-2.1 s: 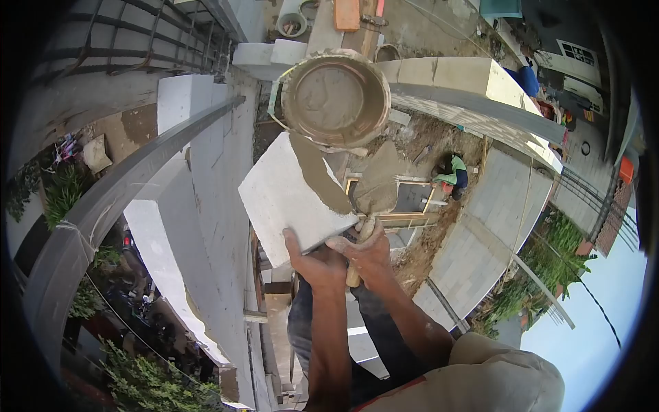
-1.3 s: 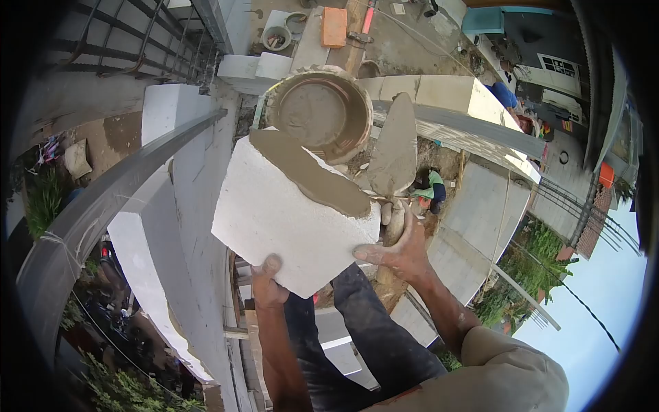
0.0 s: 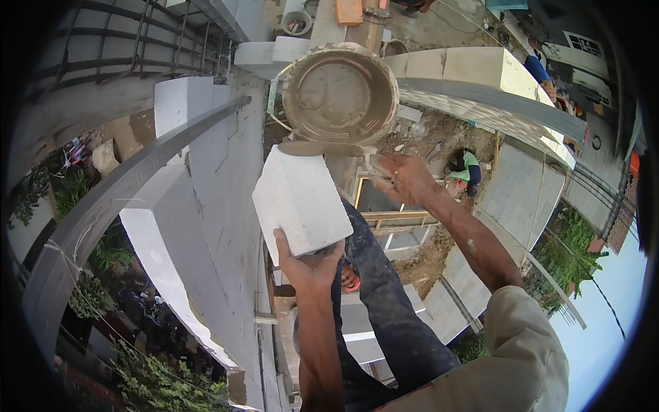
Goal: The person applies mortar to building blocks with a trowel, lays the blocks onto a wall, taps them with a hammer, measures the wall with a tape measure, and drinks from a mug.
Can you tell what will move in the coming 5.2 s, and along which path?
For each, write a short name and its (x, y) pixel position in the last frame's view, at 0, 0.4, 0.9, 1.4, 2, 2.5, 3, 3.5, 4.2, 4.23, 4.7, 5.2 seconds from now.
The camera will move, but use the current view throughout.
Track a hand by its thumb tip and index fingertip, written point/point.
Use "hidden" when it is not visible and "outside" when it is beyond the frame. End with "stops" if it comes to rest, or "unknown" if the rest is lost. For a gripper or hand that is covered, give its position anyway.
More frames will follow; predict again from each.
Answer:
short white building block: (302, 201) (291, 197) (291, 284) (299, 377) hidden hidden (26, 263) (23, 246) (45, 183) (44, 184) (34, 189) (47, 188)
mortar trowel with wooden handle: (335, 150) (355, 229) (362, 119) (344, 124) stops
left hand: (277, 231)/(296, 215) (274, 229)/(296, 212) (285, 306)/(298, 285) (316, 400)/(275, 384) unknown
right hand: (378, 186)/(375, 163) (391, 258)/(391, 244) (365, 170)/(364, 161) (374, 299)/(379, 275) (363, 315)/(368, 292) (370, 316)/(375, 295) (363, 305)/(366, 284) unknown

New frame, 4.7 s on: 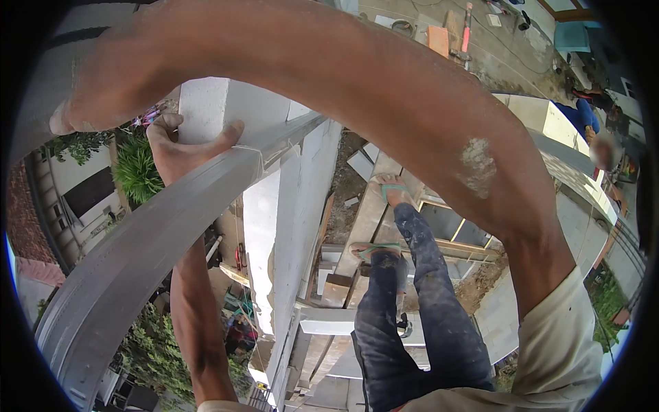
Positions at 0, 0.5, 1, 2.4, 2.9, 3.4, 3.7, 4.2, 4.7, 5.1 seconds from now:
short white building block: (227, 108) (226, 116) (231, 106) (244, 104) (245, 105) (255, 109) (264, 111) (270, 109) (273, 105) (272, 99)
left hand: (237, 122)/(186, 121) (229, 140)/(180, 123) (239, 139)/(181, 116) (245, 156)/(201, 114) (251, 156)/(213, 104) (259, 149)/(236, 106) (270, 142)/(248, 100) (279, 140)/(257, 98) (284, 140)/(262, 100) (251, 147)/(248, 117)
right hand: (72, 146)/(84, 114) (59, 108)/(76, 93) (84, 115)/(102, 106) (277, 84)/(306, 67) (268, 82)/(302, 71) (260, 86)/(291, 90) (266, 89)/(285, 91) (273, 89)/(279, 95) (276, 88)/(293, 78) (282, 90)/(316, 73)

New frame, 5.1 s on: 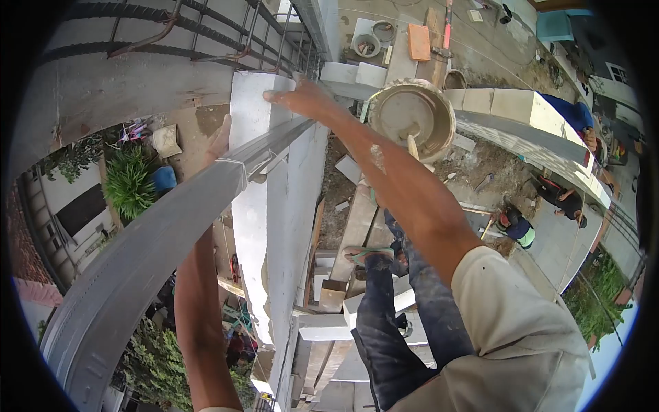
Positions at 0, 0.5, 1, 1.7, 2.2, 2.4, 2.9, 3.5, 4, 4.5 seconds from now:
claw hammer with wooden handle: hidden (405, 157) (405, 157) (405, 157) (405, 157) (405, 157) (405, 157) (387, 172) (356, 172) (274, 119)
left hand: (235, 158)/(232, 128) (316, 345)/(303, 335) (385, 361)/(355, 346) (382, 364)/(364, 353) (377, 352)/(362, 340) (374, 337)/(361, 328) (374, 319)/(360, 309) (368, 302)/(355, 290) (258, 194)/(212, 182) (258, 169)/(220, 149)
right hand: (264, 99)/(297, 80) (420, 269)/(433, 258) (417, 309)/(429, 290) (328, 368)/(317, 361) (393, 301)/(405, 277) (402, 246)/(417, 231) (403, 168)/(405, 160) (388, 186)/(397, 179) (371, 197)/(375, 167) (309, 143)/(298, 113)

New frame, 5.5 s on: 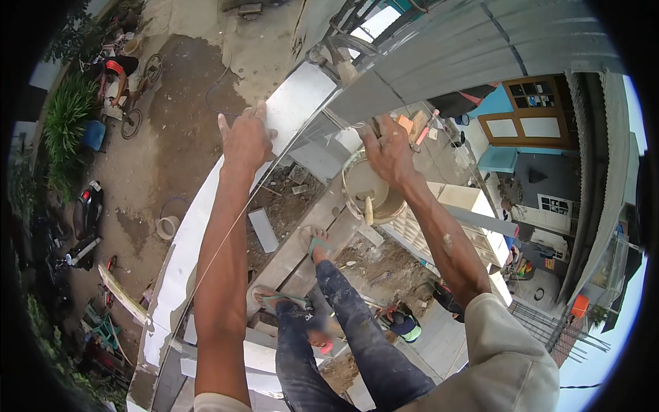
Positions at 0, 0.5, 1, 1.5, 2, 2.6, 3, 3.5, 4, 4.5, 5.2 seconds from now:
mortar trowel with wooden handle: (369, 205) (369, 205) (369, 205) (369, 205) (369, 205) (369, 205) (368, 201) (383, 202) (345, 225) (222, 324) (388, 198)
claw hammer with wooden handle: (350, 77) (332, 98) (335, 91) (335, 92) (370, 259) (328, 230) (327, 237) stops
left hand: (270, 134)/(259, 102) (267, 135)/(259, 103) (267, 136)/(258, 103) (266, 136)/(257, 103) (287, 241)/(276, 216) (288, 357)/(271, 347) (301, 359)/(282, 351) (300, 356)/(286, 349) (293, 367)/(282, 364) (290, 377)/(285, 374) (287, 373)/(279, 370)
right hand: (362, 128)/(366, 118) (352, 134)/(357, 127) (355, 137)/(357, 130) (356, 134)/(359, 130) (360, 273)/(362, 268) (339, 248)/(340, 233) (362, 220)/(369, 210) (393, 224)/(393, 219) (342, 273)/(343, 273) (227, 369)/(230, 367) (391, 223)/(393, 223)

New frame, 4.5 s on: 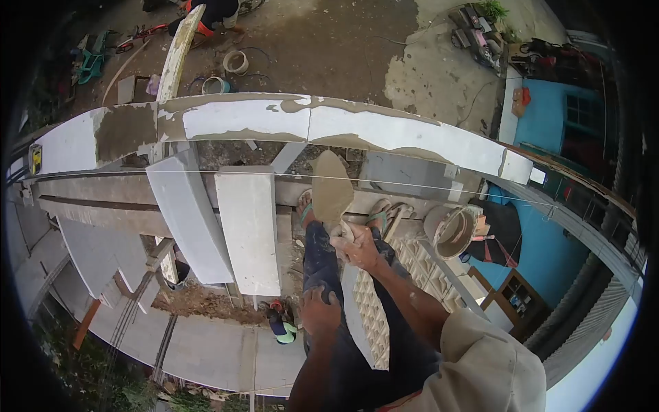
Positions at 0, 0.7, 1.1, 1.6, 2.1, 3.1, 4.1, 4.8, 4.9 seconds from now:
mortar trowel with wooden handle: (333, 194) (453, 246) hidden hidden hidden hidden hidden hidden hidden
long white building block: (248, 230) (248, 230) (248, 230) (251, 229) (256, 236) (246, 239) (391, 333) (277, 107) (273, 111)
left hand: (331, 295)/(321, 288) (337, 290)/(328, 281) (290, 291)/(292, 288) (249, 296)/(254, 287) (253, 295)/(266, 301) (266, 277)/(234, 274) unknown
right hand: (332, 240)/(334, 240) (454, 260)/(453, 261) (387, 219)/(392, 208) (237, 181)/(243, 170) (233, 185)/(255, 175) (232, 229)/(218, 236) unknown

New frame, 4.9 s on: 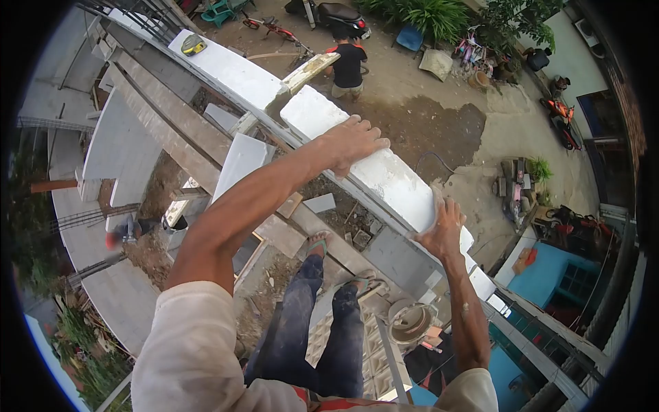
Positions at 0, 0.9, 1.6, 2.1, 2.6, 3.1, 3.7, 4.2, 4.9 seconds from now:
claw hammer with wooden handle: (371, 291) (371, 291) (371, 291) (371, 291) (373, 290) (408, 299) (439, 281) (426, 273) (432, 272)
long white building block: (366, 165) (347, 159) (369, 175) stops
left hand: (338, 173)/(384, 144) (321, 159)/(362, 133) (321, 294)/(337, 262) (330, 304)/(334, 286) (335, 300)/(339, 283) (347, 298)/(353, 283) (424, 232)/(446, 206) (420, 231)/(441, 201) (420, 229)/(438, 197)
right hand: (413, 239)/(436, 189) (394, 219)/(413, 172) (362, 322)/(361, 327) (367, 304)/(374, 307) (362, 297)/(367, 299) (397, 308)/(393, 308) (439, 281)/(441, 280) (429, 270)/(437, 263) (432, 273)/(438, 263)

